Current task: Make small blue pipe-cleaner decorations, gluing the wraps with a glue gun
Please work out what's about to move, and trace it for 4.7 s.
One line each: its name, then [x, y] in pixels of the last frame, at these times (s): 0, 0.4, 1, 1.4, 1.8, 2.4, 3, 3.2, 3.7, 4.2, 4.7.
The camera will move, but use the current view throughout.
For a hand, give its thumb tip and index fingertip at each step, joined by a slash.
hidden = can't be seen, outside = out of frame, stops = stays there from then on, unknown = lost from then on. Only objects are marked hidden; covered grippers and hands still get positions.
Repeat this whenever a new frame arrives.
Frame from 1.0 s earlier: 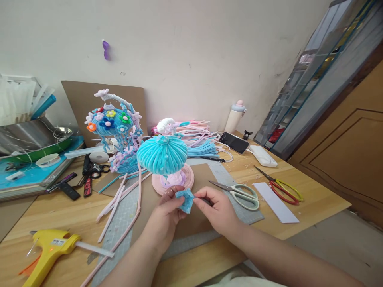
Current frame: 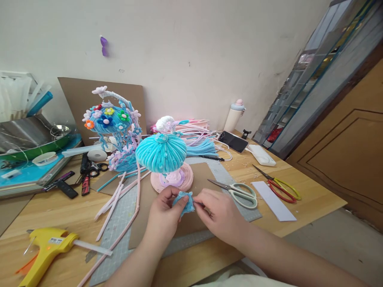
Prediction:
small light-blue pipe-cleaner decoration: [186, 203] [191, 212] [188, 203] [187, 203] [189, 200] [189, 207] [189, 205] [190, 205] [192, 202] stops
left hand: [190, 195]/[185, 199] [196, 210]/[196, 213] [193, 199]/[191, 194] [193, 201]/[192, 199] [191, 198]/[190, 196] [190, 197]/[189, 199] [189, 193]/[187, 203] [188, 197]/[189, 204] [192, 197]/[189, 202] [192, 197]/[193, 202] [189, 198]/[189, 202]
right hand: [198, 204]/[195, 209] [200, 207]/[200, 209] [194, 195]/[197, 205] [194, 199]/[199, 209] [195, 200]/[195, 208] [193, 199]/[191, 208] [191, 196]/[189, 203] [192, 197]/[189, 204] [193, 195]/[193, 200] stops

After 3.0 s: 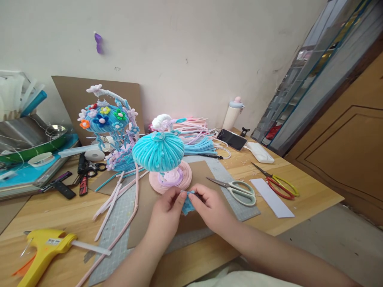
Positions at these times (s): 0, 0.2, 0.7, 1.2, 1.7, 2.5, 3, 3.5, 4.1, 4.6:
small light-blue pipe-cleaner decoration: [187, 203] [188, 204] [190, 201] [190, 200] [187, 199] [188, 203] [181, 198] [180, 200] [187, 208] [183, 200]
left hand: [186, 192]/[185, 201] [186, 195]/[187, 202] [190, 195]/[187, 200] [190, 196]/[191, 200] [187, 197]/[187, 200] [187, 192]/[185, 195] [186, 191]/[184, 194] [185, 191]/[181, 195] [195, 203]/[192, 206] [189, 194]/[183, 199]
right hand: [189, 195]/[187, 202] [190, 195]/[187, 203] [191, 194]/[191, 198] [191, 193]/[191, 195] [189, 194]/[190, 196] [189, 193]/[195, 196] [191, 197]/[191, 200] [193, 203]/[190, 207] [196, 206]/[200, 206] [190, 200]/[194, 208]

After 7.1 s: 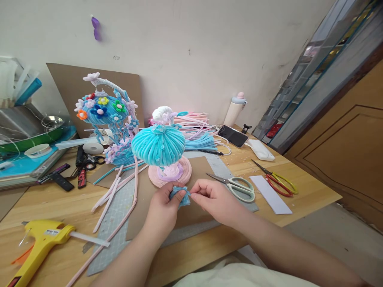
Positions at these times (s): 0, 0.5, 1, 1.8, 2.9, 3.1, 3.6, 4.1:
right hand: [191, 197]/[193, 200] [192, 194]/[194, 198] [188, 194]/[191, 197] [192, 201]/[195, 206] [194, 206]/[182, 196] [192, 203]/[183, 196] [191, 195]/[185, 191] [193, 191]/[190, 189]

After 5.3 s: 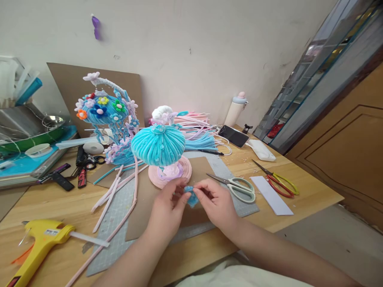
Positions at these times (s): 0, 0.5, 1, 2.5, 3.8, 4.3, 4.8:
left hand: [187, 193]/[189, 188] [187, 192]/[189, 193] [187, 195]/[189, 192] [192, 195]/[190, 191] [186, 193]/[189, 191] [180, 194]/[185, 193] [179, 196]/[182, 197]
right hand: [196, 190]/[194, 193] [191, 190]/[189, 187] [192, 189]/[186, 189] [191, 194]/[194, 198] [190, 191]/[189, 191] [186, 194]/[186, 196] [185, 196]/[184, 196]

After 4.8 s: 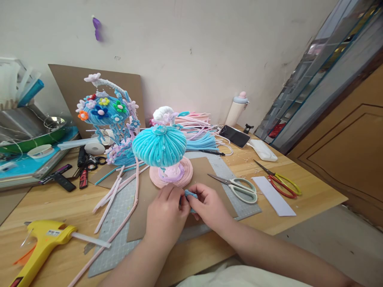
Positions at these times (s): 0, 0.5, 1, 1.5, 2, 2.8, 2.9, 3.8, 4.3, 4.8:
small light-blue pipe-cleaner decoration: [191, 199] [196, 191] [198, 192] [196, 196] [195, 199] [194, 197] [193, 197] [193, 198] [193, 196] [194, 193]
left hand: [180, 197]/[184, 198] [188, 194]/[191, 193] [192, 197]/[194, 198] [191, 197]/[187, 201] [192, 199]/[186, 204] [189, 196]/[190, 192] [187, 197]/[188, 193] [186, 196]/[188, 199] [190, 193]/[188, 195] [191, 192]/[189, 195]
right hand: [186, 197]/[185, 197] [194, 191]/[189, 190] [197, 192]/[192, 189] [196, 195]/[190, 193] [195, 198]/[186, 195] [190, 194]/[189, 194] [189, 195]/[188, 194] [189, 195]/[187, 194] [188, 194]/[186, 191] [188, 191]/[187, 191]

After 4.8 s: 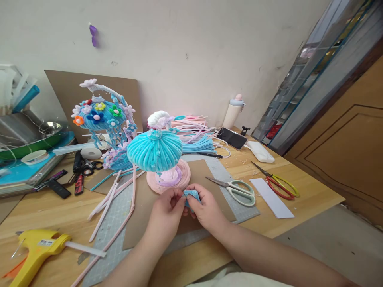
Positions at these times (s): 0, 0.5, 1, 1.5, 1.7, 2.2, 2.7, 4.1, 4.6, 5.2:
small light-blue pipe-cleaner decoration: [191, 197] [194, 195] [193, 195] [190, 197] [192, 197] [192, 199] [191, 195] [185, 203] [185, 208] [191, 201]
left hand: [188, 196]/[186, 199] [187, 197]/[188, 196] [186, 199]/[187, 198] [181, 200]/[184, 199] [182, 200]/[186, 200] [189, 194]/[189, 199] [185, 195]/[185, 194] [182, 196]/[180, 199] [183, 199]/[184, 204] [187, 200]/[186, 198]
right hand: [185, 195]/[184, 195] [188, 193]/[188, 192] [188, 194]/[187, 194] [188, 197]/[185, 197] [189, 196]/[186, 196] [188, 194]/[187, 196] [188, 191]/[185, 190] [188, 198]/[179, 194] [183, 198]/[183, 203] [190, 194]/[187, 198]

